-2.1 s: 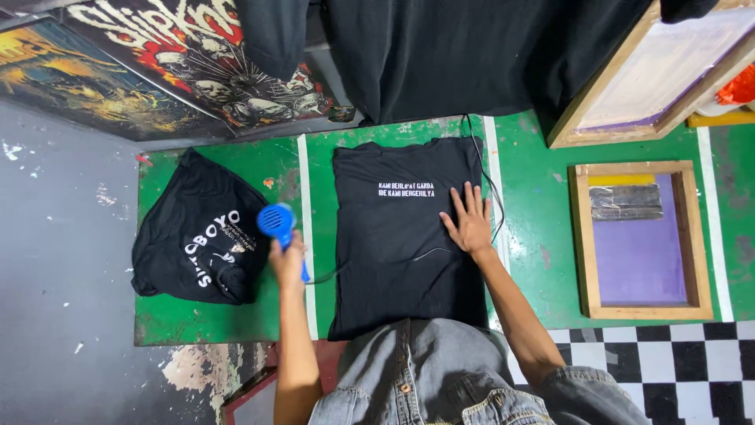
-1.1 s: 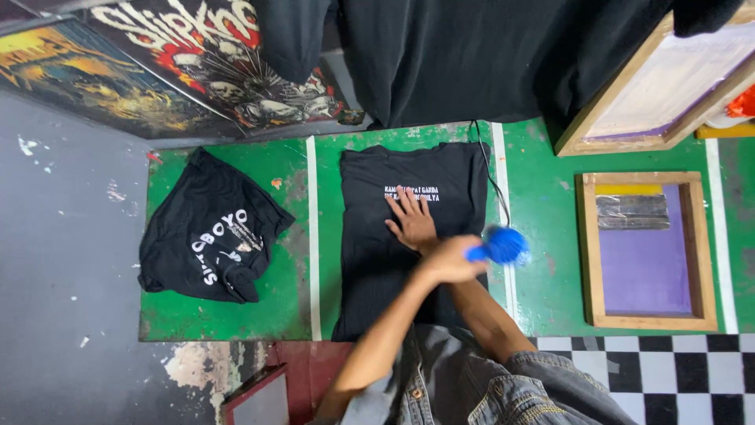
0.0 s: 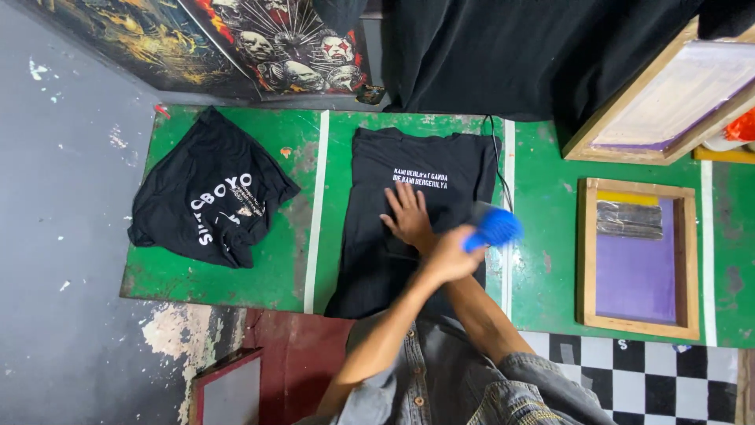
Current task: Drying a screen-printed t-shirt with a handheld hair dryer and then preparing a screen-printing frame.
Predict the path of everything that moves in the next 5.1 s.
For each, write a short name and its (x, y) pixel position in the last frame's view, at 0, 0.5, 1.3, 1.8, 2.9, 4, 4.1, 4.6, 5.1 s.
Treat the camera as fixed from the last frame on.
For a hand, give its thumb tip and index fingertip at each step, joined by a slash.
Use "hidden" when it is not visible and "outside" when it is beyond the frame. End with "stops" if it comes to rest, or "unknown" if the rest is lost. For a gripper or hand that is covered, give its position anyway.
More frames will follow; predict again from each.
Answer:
blue and white hair dryer: (495, 229) (373, 175) (550, 257) (349, 203) (512, 239) (516, 249) (541, 269) (308, 201) (412, 203)
left hand: (485, 249)/(476, 235) (390, 195)/(379, 195) (533, 276)/(522, 268) (362, 218)/(355, 223) (504, 258)/(491, 256) (506, 267)/(495, 259) (519, 284)/(510, 272) (326, 215)/(321, 224) (423, 224)/(412, 221)
right hand: (382, 215)/(388, 188) (416, 212)/(424, 187) (366, 212)/(372, 186) (434, 224)/(444, 200) (383, 219)/(392, 192) (380, 219)/(387, 193) (376, 220)/(381, 195) (437, 221)/(450, 198) (407, 205)/(416, 181)

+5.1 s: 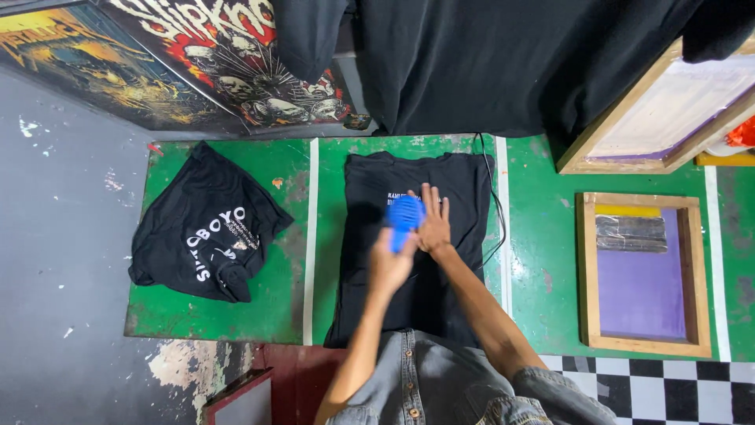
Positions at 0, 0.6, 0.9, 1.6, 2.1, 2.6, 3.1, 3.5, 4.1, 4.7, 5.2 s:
blue and white hair dryer: (403, 217) (397, 217) (282, 230) (538, 267) (284, 230) (444, 234) (427, 231) (290, 230) (554, 325) (301, 237) (526, 271)
left hand: (416, 238)/(405, 235) (403, 236)/(394, 236) (302, 237)/(297, 244) (521, 289)/(511, 276) (305, 235)/(303, 243) (445, 254)/(435, 252) (431, 252)/(420, 254) (311, 234)/(308, 243) (524, 332)/(533, 308) (318, 243)/(314, 249) (506, 287)/(501, 273)
right hand: (402, 217)/(409, 192) (421, 238)/(424, 223) (452, 231)/(464, 207) (384, 226)/(389, 200) (449, 234)/(466, 209) (381, 230)/(384, 206) (412, 238)/(420, 212) (455, 237)/(467, 213) (371, 230)/(374, 204) (454, 239)/(466, 214) (374, 230)/(377, 204)

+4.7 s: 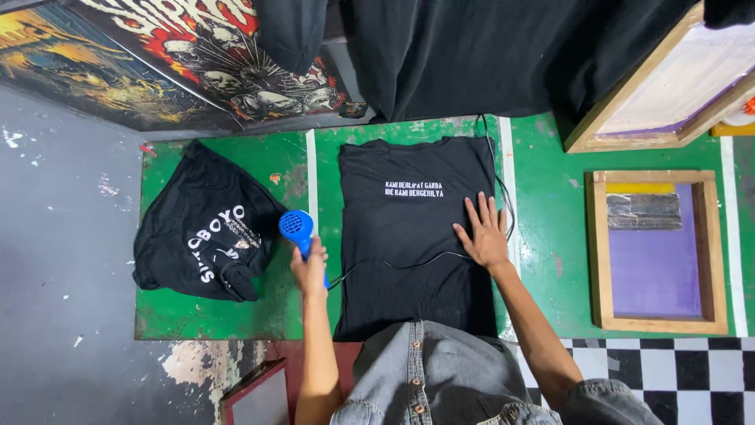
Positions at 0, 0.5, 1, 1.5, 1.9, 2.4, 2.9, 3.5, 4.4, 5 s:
blue and white hair dryer: (298, 233) (524, 259) (342, 213) (400, 213) (574, 309) (304, 209) (345, 232) (346, 195) (501, 131) (510, 121)
left hand: (317, 237)/(313, 244) (508, 274)/(502, 260) (357, 230)/(348, 232) (411, 233)/(401, 233) (546, 317)/(554, 295) (324, 220)/(319, 223) (353, 253)/(338, 258) (346, 228)/(329, 236) (490, 162)/(473, 164) (487, 188)/(472, 169)
right hand: (454, 226)/(465, 199) (373, 221)/(374, 194) (423, 220)/(430, 192) (404, 219)/(410, 192) (367, 228)/(367, 201) (460, 232)/(469, 207) (469, 255)/(493, 246) (539, 231)/(533, 229) (503, 204)/(504, 200) (487, 202)/(512, 187)

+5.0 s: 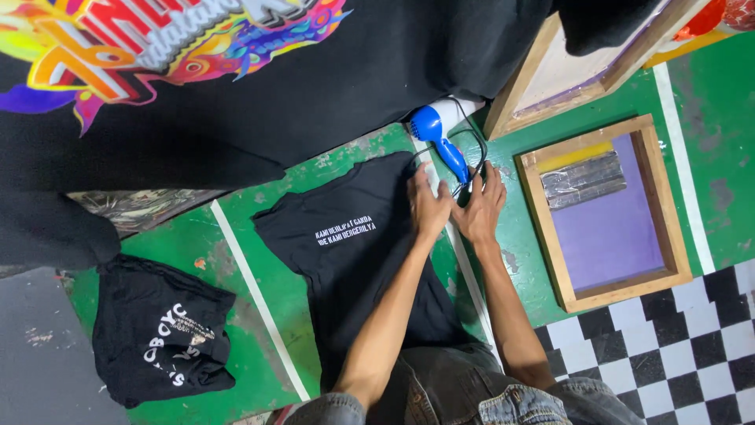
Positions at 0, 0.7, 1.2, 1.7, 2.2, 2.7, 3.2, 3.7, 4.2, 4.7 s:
black t-shirt with two lines of white text: (367, 260) (367, 260) (367, 260) (365, 251) (355, 264) (342, 270) (332, 272) stops
wooden purple-mesh printing frame with squeegee: (603, 213) (603, 213) (603, 213) (603, 213) (603, 213) (603, 213) (603, 213) (603, 213) (603, 213) (562, 220)
left hand: (441, 182)/(421, 163) (446, 207)/(439, 197) (374, 290)/(366, 279) (333, 288)/(324, 289) (326, 270)/(317, 265) (336, 222)/(317, 203) (382, 285)/(375, 269) (469, 258)/(467, 254) (490, 223)/(480, 217) (477, 218)/(458, 209)
right hand: (446, 194)/(469, 170) (477, 198)/(502, 174) (442, 281)/(449, 256) (428, 267)/(436, 239) (407, 234)/(420, 208) (374, 216)/(373, 190) (413, 270)/(420, 244) (523, 239)/(520, 238) (575, 196)/(585, 181) (562, 201)/(575, 178)

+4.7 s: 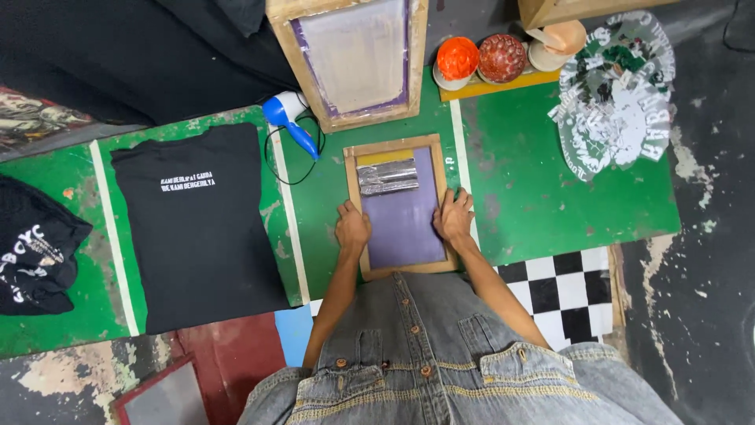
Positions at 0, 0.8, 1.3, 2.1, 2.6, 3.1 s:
wooden purple-mesh printing frame with squeegee: (401, 207) (292, 226) (203, 226) (196, 210) (191, 209) (169, 204)
left hand: (364, 214)/(351, 205) (280, 233)/(264, 226) (214, 238)/(201, 231) (207, 221)/(196, 213) (210, 222)/(196, 212) (235, 215)/(233, 177)
right hand: (435, 210)/(448, 192) (357, 224)/(367, 202) (278, 222)/(289, 203) (272, 212)/(286, 194) (270, 211)/(282, 194) (267, 216)/(274, 197)

